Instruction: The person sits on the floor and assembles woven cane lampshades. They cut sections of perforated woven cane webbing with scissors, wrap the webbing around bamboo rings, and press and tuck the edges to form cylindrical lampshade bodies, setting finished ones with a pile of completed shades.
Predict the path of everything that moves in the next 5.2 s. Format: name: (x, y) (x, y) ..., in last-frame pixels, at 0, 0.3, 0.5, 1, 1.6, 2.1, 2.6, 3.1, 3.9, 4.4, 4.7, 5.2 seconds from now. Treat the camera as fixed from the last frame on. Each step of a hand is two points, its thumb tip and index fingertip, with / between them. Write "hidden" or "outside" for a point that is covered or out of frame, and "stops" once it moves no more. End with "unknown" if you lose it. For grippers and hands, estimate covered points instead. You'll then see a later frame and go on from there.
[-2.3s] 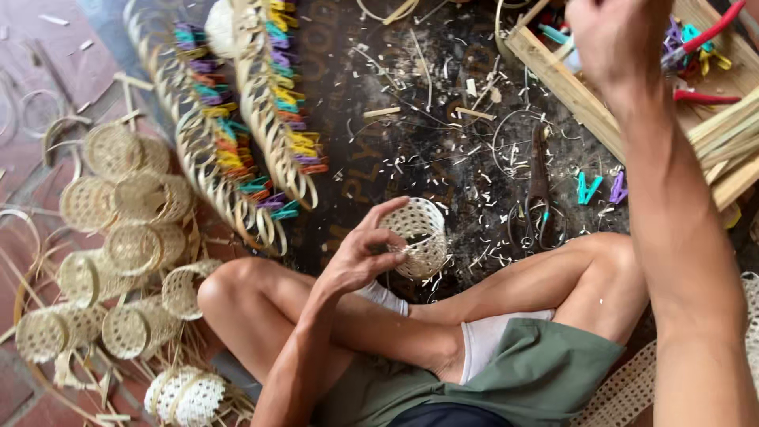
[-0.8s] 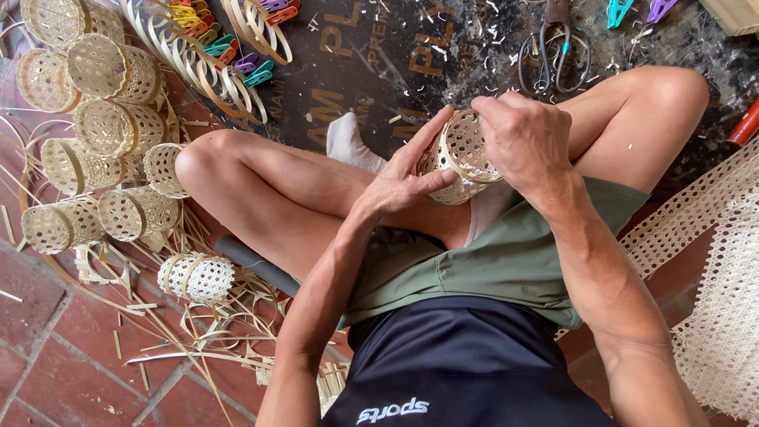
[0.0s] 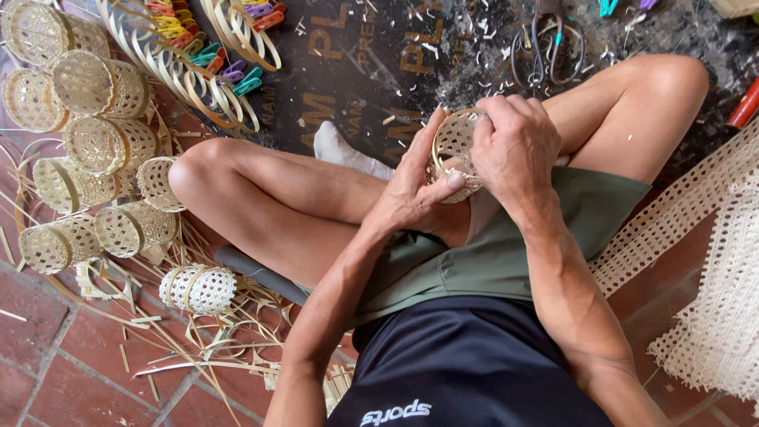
woven cane cylinder shade: (460, 157) (454, 164) (452, 166) (445, 171) (446, 179) (443, 174) (433, 50) (432, 50) (433, 48) (432, 38) (431, 42) (435, 48)
bamboo ring: (463, 145) (456, 159) (453, 165) (445, 171) (446, 179) (443, 174) (433, 50) (432, 50) (434, 51) (433, 41) (439, 52) (451, 73)
left hand: (457, 177)/(440, 110) (439, 165)/(434, 125) (430, 153)/(435, 125) (407, 151)/(426, 133) (411, 158)/(427, 141) (406, 148)/(424, 148) (404, 16)/outside (401, 17)/outside (399, 43)/(402, 42) (416, 47)/outside (401, 76)/(412, 50) (411, 59)/(406, 57)
right hand: (486, 114)/(481, 106) (471, 126)/(471, 115) (468, 130)/(470, 117) (451, 140)/(450, 125) (460, 142)/(466, 135) (455, 137)/(461, 132) (448, 5)/(453, 1) (447, 3)/(449, 6) (463, 49)/(468, 45) (439, 42)/outside (446, 91)/(439, 59) (448, 75)/(438, 77)

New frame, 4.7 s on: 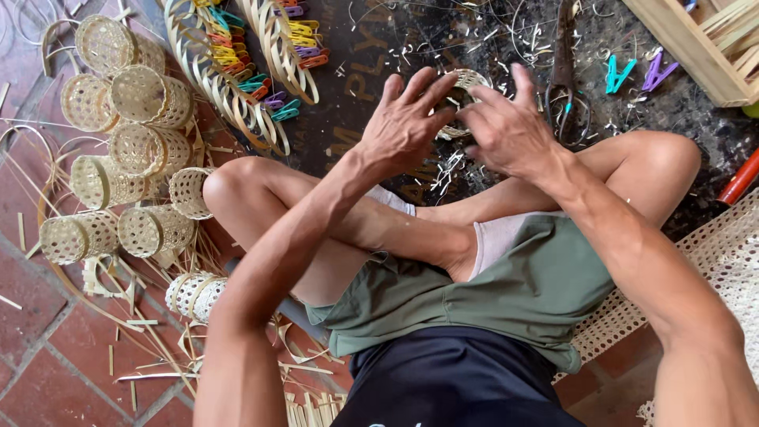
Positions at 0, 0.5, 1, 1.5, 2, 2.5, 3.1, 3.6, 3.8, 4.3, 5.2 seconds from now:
woven cane cylinder shade: (460, 102) (461, 103) (474, 191) (456, 212) (449, 215) (428, 223) (370, 253) (369, 252) (354, 248) (215, 182) (79, 312)
bamboo ring: (467, 112) (477, 132) (489, 157) (461, 157) (455, 165) (444, 168) (412, 194) (405, 203) (390, 202) (248, 164) hidden
left hand: (429, 127)/(442, 106) (438, 113)/(434, 111) (447, 225)/(468, 134) (447, 264)/(441, 142) (433, 259)/(438, 158) (430, 264)/(426, 163) (409, 239)/(410, 145) (411, 235)/(415, 209) (398, 233)/(402, 210) (275, 216)/(260, 199) (143, 287)/(118, 286)
right hand: (468, 146)/(466, 117) (470, 131)/(461, 131) (503, 198)/(472, 159) (480, 255)/(476, 142) (484, 256)/(472, 151) (471, 266)/(445, 204) (461, 282)/(447, 183) (468, 274)/(407, 187) (453, 268)/(388, 191) (486, 131)/(494, 91) (528, 148)/(537, 127)

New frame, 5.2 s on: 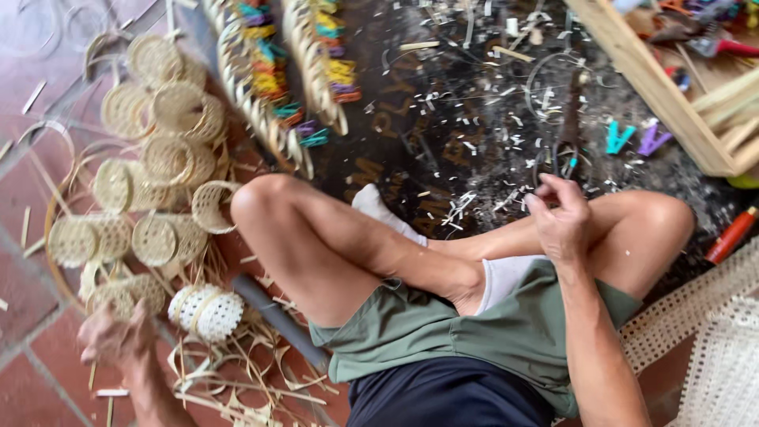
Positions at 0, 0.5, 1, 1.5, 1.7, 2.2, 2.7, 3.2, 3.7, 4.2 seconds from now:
cane webbing strip: hidden (743, 364) outside (747, 417) (748, 419) outside (503, 143) (452, 167) (515, 184) (487, 129)
large iron scissors: (568, 133) (568, 133) (568, 133) (568, 133) (568, 133) (568, 133) (568, 133) (645, 128) (707, 196) (577, 238)
left hand: (143, 300)/(118, 298) (366, 182)/(371, 168) (426, 224)/(428, 155) (421, 220)/(409, 166) (417, 222)/(412, 175) (493, 219)/(496, 201) (524, 111)/(540, 79) (518, 148)/(561, 110) (525, 221)/(566, 215) (534, 157)/(544, 158)
right hand: (534, 198)/(544, 180) outside (748, 337)/outside (693, 401)/(754, 420) (689, 417)/outside outside (546, 166)/(570, 150) (604, 167)/(599, 155) (602, 210)/(639, 187) (586, 269)/(553, 219)

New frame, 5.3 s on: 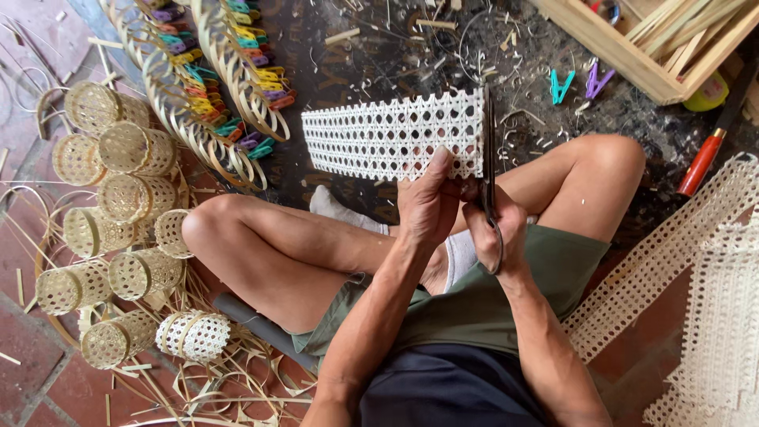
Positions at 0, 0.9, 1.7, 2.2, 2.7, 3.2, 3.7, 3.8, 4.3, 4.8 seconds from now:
cane webbing strip: (397, 138) (387, 156) (325, 160) (319, 165) (292, 171) (390, 152) (317, 145) (308, 149) (390, 139) (358, 129)
large iron scissors: (489, 178) (532, 134) (535, 127) (531, 110) (523, 113) (530, 116) (533, 143) (534, 139) (531, 112) (524, 121)
left hand: (444, 155)/(449, 146) (441, 215)/(449, 169) (436, 188)/(442, 178) (430, 182)/(431, 171) (413, 182)/(413, 173) (423, 196)/(431, 166) (423, 169)/(421, 150) (431, 170)/(430, 152) (427, 179)/(434, 161) (419, 156)/(424, 142)
right hand: (473, 204)/(468, 190) (473, 158)/(487, 141) (486, 155)/(498, 138) (474, 150)/(495, 125) (469, 157)/(482, 131) (478, 165)/(486, 132) (475, 167)/(499, 134) (465, 172)/(495, 134) (478, 158)/(489, 125) (471, 162)/(483, 124)

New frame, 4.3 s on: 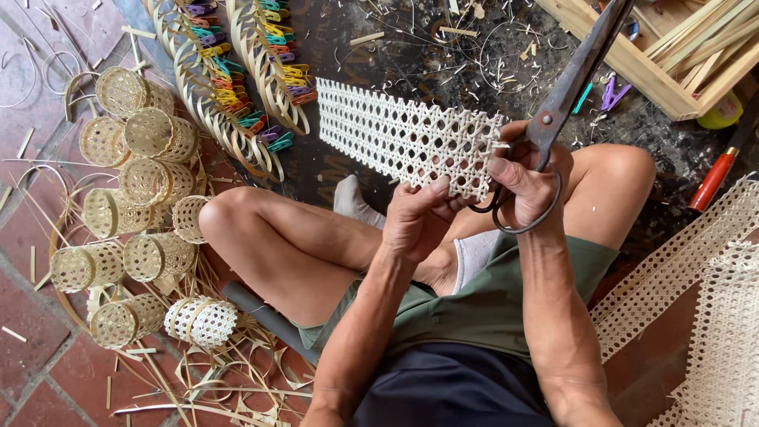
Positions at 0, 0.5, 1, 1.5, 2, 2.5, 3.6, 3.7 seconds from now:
cane webbing strip: (409, 139) (379, 128) (354, 123) (369, 130) (400, 112) (392, 113) (420, 109) (425, 111)
large iron scissors: (548, 121) (541, 129) (484, 173) (490, 169) (505, 151) (517, 99) hidden hidden
left hand: (443, 180)/(451, 163) (436, 157)/(442, 144) (439, 144)/(444, 134) (451, 151)/(453, 140) (461, 141)/(466, 133) (459, 140)/(463, 133) (467, 154)/(468, 160) (465, 151)/(467, 159)
right hand: (494, 162)/(506, 131) (487, 165)/(500, 130) (471, 197)/(462, 164) (469, 190)/(464, 183) (474, 183)/(474, 169) (511, 123)/(521, 111) (524, 131)/(520, 124) (521, 134)/(518, 124)

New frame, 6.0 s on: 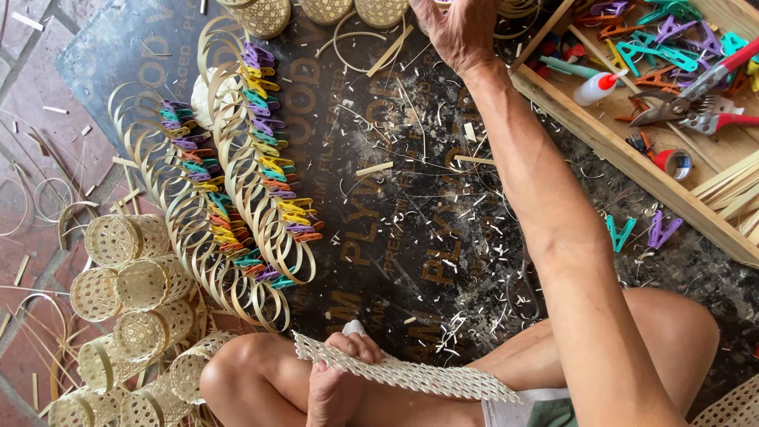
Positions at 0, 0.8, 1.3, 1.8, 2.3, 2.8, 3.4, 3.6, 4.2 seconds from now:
cane webbing strip: (403, 375) (403, 371) (386, 365) (475, 414) (461, 397) outside (458, 408) (449, 403) (435, 398)
left hand: (343, 366)/(351, 352) (343, 365)/(351, 351) (328, 382)/(349, 363) outside outside (425, 421)/(422, 387) outside/(441, 401) (437, 426)/(431, 400) outside

